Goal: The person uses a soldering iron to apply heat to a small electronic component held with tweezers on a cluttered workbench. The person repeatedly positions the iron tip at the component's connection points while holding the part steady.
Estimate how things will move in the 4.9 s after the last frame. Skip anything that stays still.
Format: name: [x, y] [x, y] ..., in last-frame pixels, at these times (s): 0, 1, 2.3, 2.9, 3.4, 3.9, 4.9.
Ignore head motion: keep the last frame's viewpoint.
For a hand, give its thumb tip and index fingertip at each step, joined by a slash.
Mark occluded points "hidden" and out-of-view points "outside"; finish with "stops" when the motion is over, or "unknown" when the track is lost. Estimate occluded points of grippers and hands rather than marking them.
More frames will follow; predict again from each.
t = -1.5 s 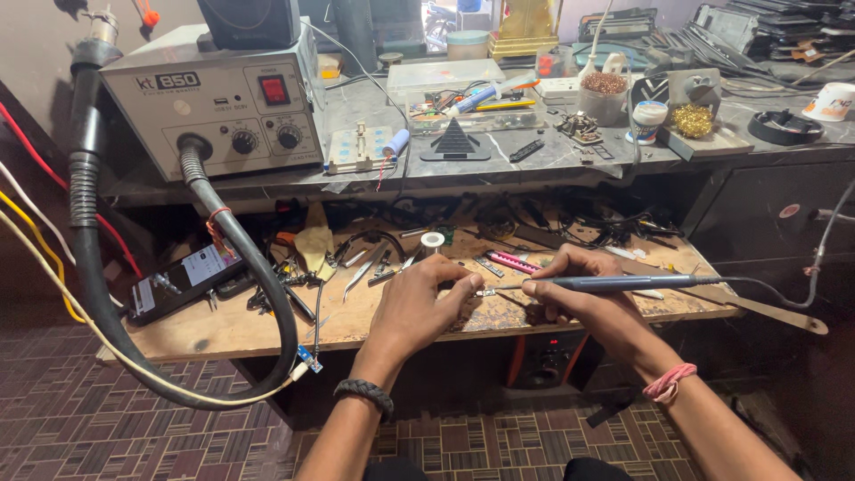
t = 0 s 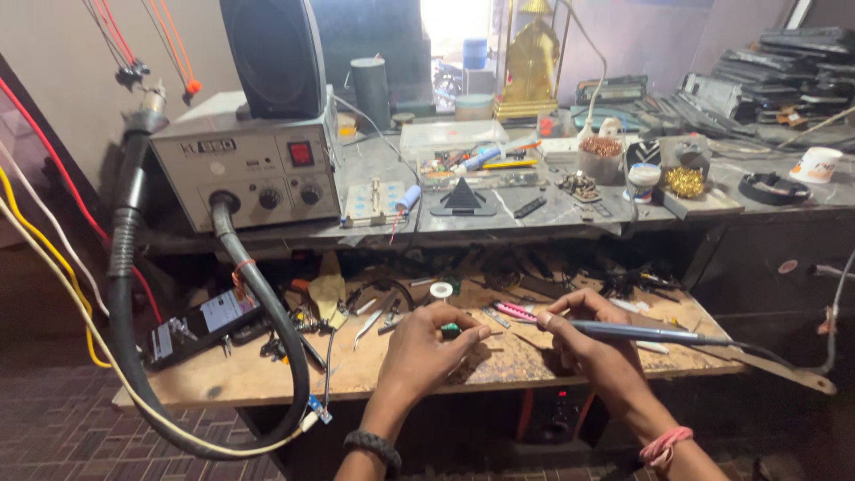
blue-grey soldering iron: [621, 331] [628, 331] [629, 334] [613, 331] [609, 333] [602, 333] [611, 334]
left hand: [487, 332]/[476, 328] [466, 281]/[473, 280] [485, 303]/[474, 288] [473, 337]/[473, 329] outside unknown
right hand: [542, 317]/[550, 317] [557, 297]/[569, 295] [549, 302]/[554, 304] [531, 326]/[530, 323] stops

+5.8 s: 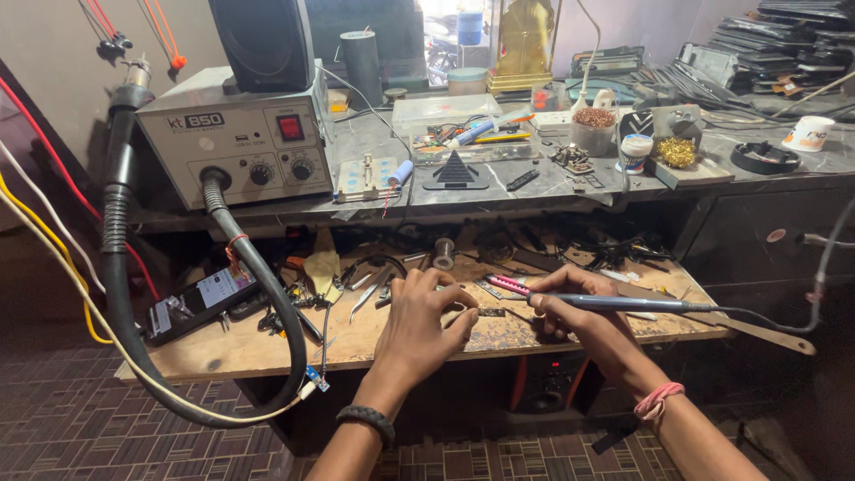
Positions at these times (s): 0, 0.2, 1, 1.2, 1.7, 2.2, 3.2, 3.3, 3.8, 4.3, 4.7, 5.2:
right hand: [534, 298]/[531, 293] [535, 298]/[533, 294] [537, 310]/[537, 301] [536, 311]/[535, 300] [539, 309]/[541, 299] [541, 312]/[539, 302] [531, 313]/[530, 304] [533, 314]/[531, 305] stops

